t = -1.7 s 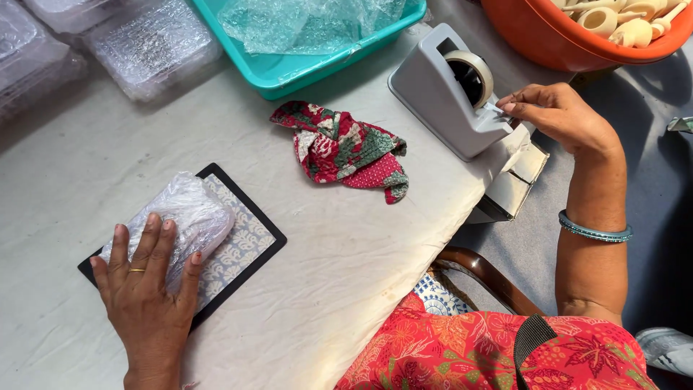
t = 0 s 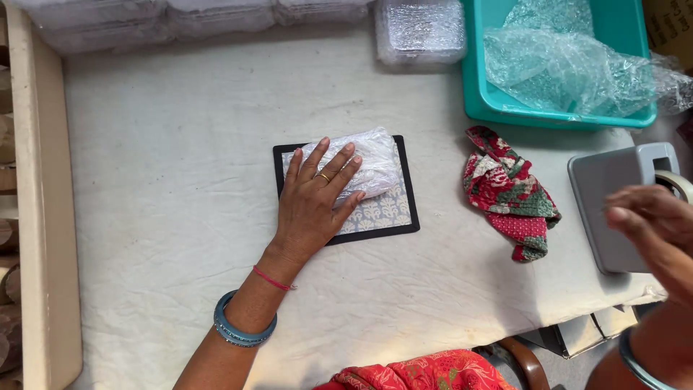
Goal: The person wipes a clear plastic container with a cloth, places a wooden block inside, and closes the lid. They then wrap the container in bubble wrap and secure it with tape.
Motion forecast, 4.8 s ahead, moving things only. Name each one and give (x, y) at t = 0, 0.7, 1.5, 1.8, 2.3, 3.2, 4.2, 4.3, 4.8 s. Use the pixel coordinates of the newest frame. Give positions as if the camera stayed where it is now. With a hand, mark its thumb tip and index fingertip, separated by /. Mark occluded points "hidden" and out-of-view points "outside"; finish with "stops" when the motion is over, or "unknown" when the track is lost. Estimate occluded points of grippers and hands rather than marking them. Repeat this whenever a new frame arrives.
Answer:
bubble-wrapped plastic container: (351, 166) (351, 166) (348, 166) (352, 168) (370, 172) (367, 167) (363, 168) (361, 168) (351, 167)
left hand: (362, 194)/(359, 159) (363, 195)/(361, 161) (362, 197)/(359, 162) (363, 198)/(353, 157) (357, 207)/(355, 171) (350, 206)/(347, 172) (350, 202)/(342, 169) stops
right hand: (582, 209)/(578, 203) (370, 149)/(381, 139) (372, 138)/(387, 128) (421, 122)/(426, 123) outside outside (651, 233)/(646, 230) (583, 207)/(579, 204) (368, 153)/(371, 155)

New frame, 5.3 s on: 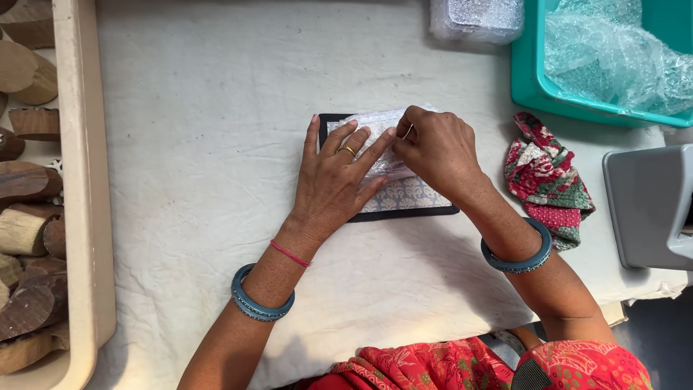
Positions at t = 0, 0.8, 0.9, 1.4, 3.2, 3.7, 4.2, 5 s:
bubble-wrapped plastic container: (381, 146) (395, 147) (392, 148) (382, 152) (390, 147) (388, 146) (386, 149) (368, 153)
left hand: (387, 182)/(388, 136) (388, 186)/(382, 135) (376, 171)/(368, 131) (355, 157)/(356, 124) (351, 150)/(347, 141) (347, 147)/(340, 139) (346, 151)/(335, 129) (348, 152)/(327, 118)
right hand: (397, 142)/(405, 139) (455, 149)/(471, 151) (457, 135)/(467, 132) (402, 152)/(391, 129) outside unknown

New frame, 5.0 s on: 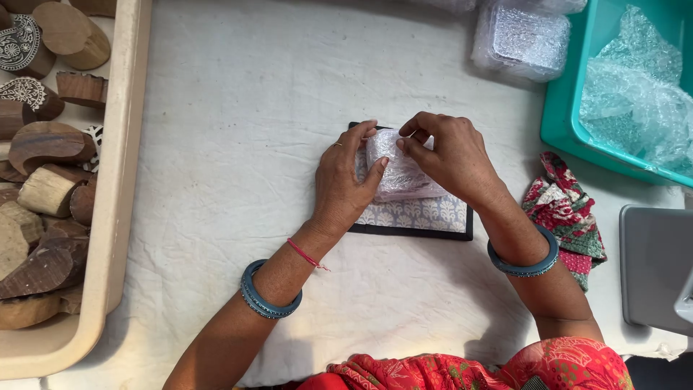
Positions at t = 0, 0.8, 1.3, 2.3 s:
left hand: (387, 160)/(374, 126) (389, 163)/(392, 141) (366, 140)/(351, 122) (390, 136)/(383, 93)
right hand: (402, 145)/(403, 140) (402, 153)/(430, 119) (470, 160)/(459, 153) (416, 182)/(438, 115)

